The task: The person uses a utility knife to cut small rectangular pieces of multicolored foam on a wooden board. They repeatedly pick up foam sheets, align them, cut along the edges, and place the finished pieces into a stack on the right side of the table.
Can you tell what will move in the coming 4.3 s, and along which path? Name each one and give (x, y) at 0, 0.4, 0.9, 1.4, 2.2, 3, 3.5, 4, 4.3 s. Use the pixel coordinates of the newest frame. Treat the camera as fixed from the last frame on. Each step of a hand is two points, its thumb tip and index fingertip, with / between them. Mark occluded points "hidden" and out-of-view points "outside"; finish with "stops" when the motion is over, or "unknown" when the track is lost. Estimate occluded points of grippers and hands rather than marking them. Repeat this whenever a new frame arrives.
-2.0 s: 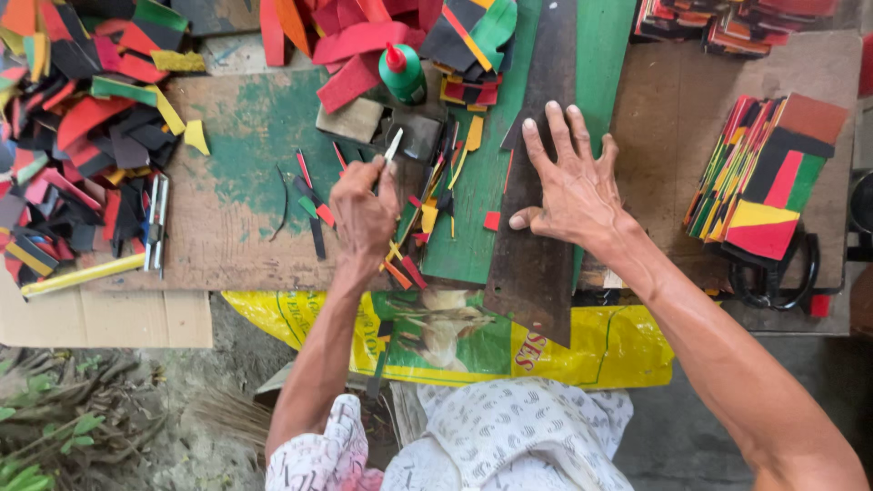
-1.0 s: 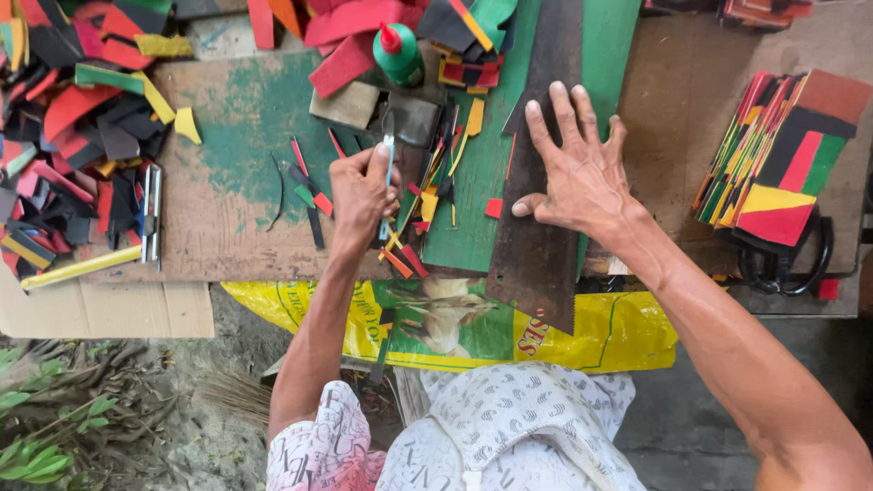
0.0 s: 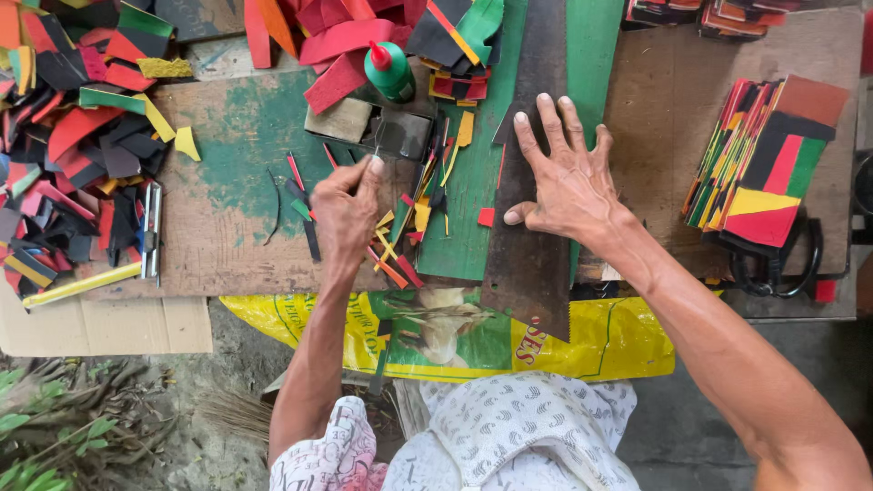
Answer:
blue utility knife: (372, 169) (401, 174) (382, 180) (402, 206) (451, 235) (496, 142) (496, 145) (491, 180) (488, 200)
left hand: (380, 158)/(377, 156) (387, 168)/(381, 172) (385, 167)/(396, 193) (403, 213)/(398, 207) (451, 232)/(460, 225) (500, 134)/(505, 131) (499, 143)/(498, 151) (491, 183)/(491, 186) (490, 202)/(488, 207)

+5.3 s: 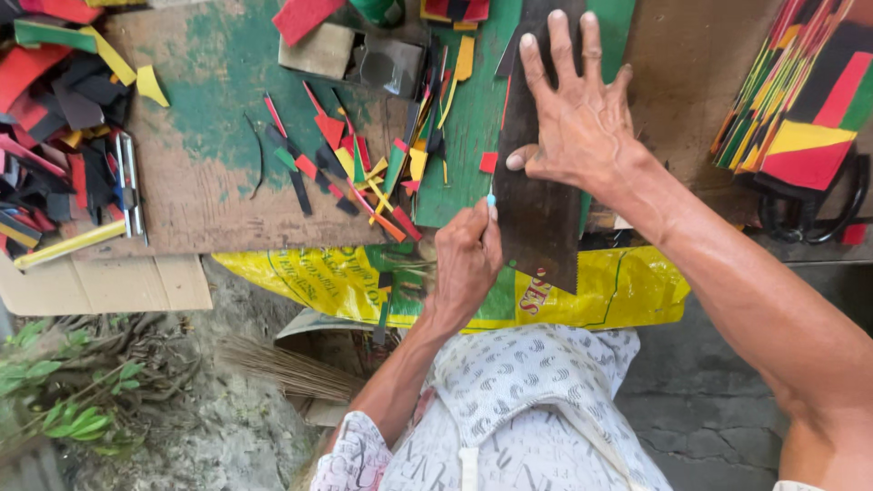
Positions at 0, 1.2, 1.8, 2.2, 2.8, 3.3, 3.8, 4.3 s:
blue utility knife: (491, 206) (506, 75) (504, 98) (499, 138) (501, 158) (491, 217) (474, 114) (483, 81)
left hand: (490, 219)/(491, 212) (508, 67)/(512, 84) (506, 92)/(503, 105) (504, 136)/(501, 143) (504, 156)/(501, 164) (491, 216)/(494, 208) (500, 101)/(481, 119) (499, 69)/(487, 82)

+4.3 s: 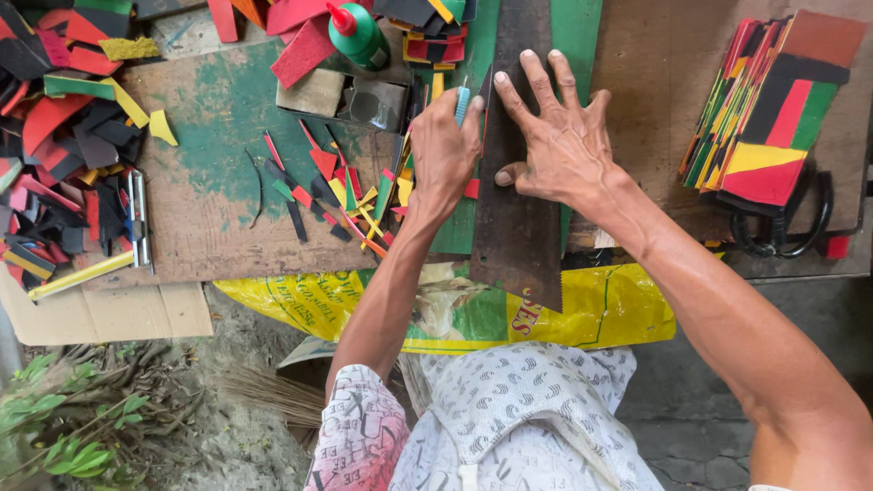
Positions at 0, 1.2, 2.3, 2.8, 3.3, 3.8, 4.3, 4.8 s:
blue utility knife: (461, 109) (475, 163) (475, 233) (465, 176) (463, 189) (371, 213) (384, 175) (436, 277)
dark metal saw blade: (520, 136) (519, 133) (526, 130) (530, 125) (528, 124) (539, 134) (524, 123) (523, 124)
bunch of thin foam trimmings: (355, 190) (355, 190) (355, 190) (355, 190) (355, 190) (353, 172) (330, 181) (255, 197)
left hand: (475, 98)/(465, 110) (479, 163)/(484, 151) (476, 241)/(479, 229) (476, 178)/(461, 179) (478, 187)/(464, 185) (402, 193)/(348, 174) (376, 191)/(372, 185) (460, 264)/(453, 247)
right hand: (503, 183)/(501, 78) (502, 180)/(497, 118) (505, 183)/(506, 114) (509, 181)/(509, 112) (505, 176)/(508, 104) (506, 167)/(509, 113) (549, 155)/(556, 103) (565, 135)/(563, 91)

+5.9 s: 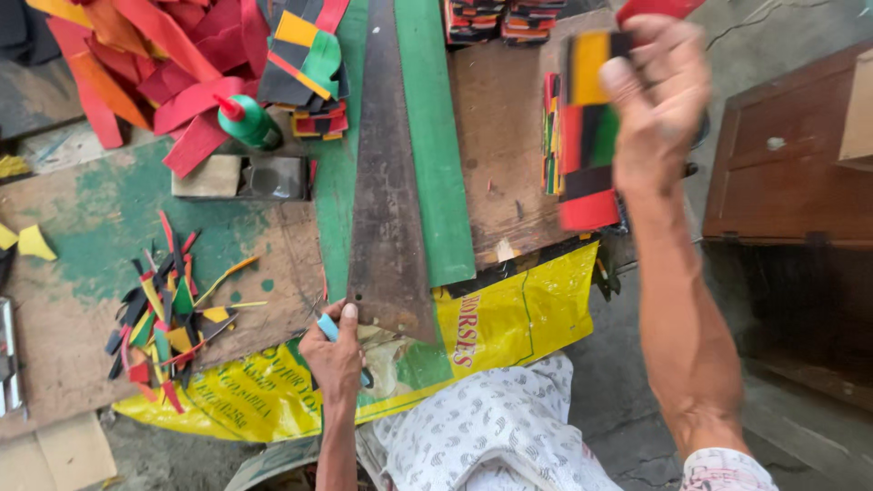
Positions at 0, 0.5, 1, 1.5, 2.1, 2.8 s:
blue utility knife: (331, 331) (345, 328) (337, 324) (330, 328) (336, 334) (304, 355)
dark metal saw blade: (386, 191) (397, 183) (389, 190) (376, 185) (378, 184) (347, 222)
rectangular patchwork foam piece: (592, 131) (604, 113) (596, 113) stops
patchwork foam sheet with diagonal stripe: (303, 52) (303, 52) (303, 52) (294, 42) (443, 115) (439, 197)
left hand: (348, 308)/(348, 305) (360, 301)/(364, 311) (356, 299)/(364, 312) (348, 304)/(358, 317) (355, 309)/(358, 313) (306, 327)/(321, 311)
right hand: (605, 75)/(636, 51) (558, 130)/(646, 33) (312, 88)/(277, 61) (290, 80)/(251, 53) (438, 79)/(439, 43) (453, 266)/(452, 223)

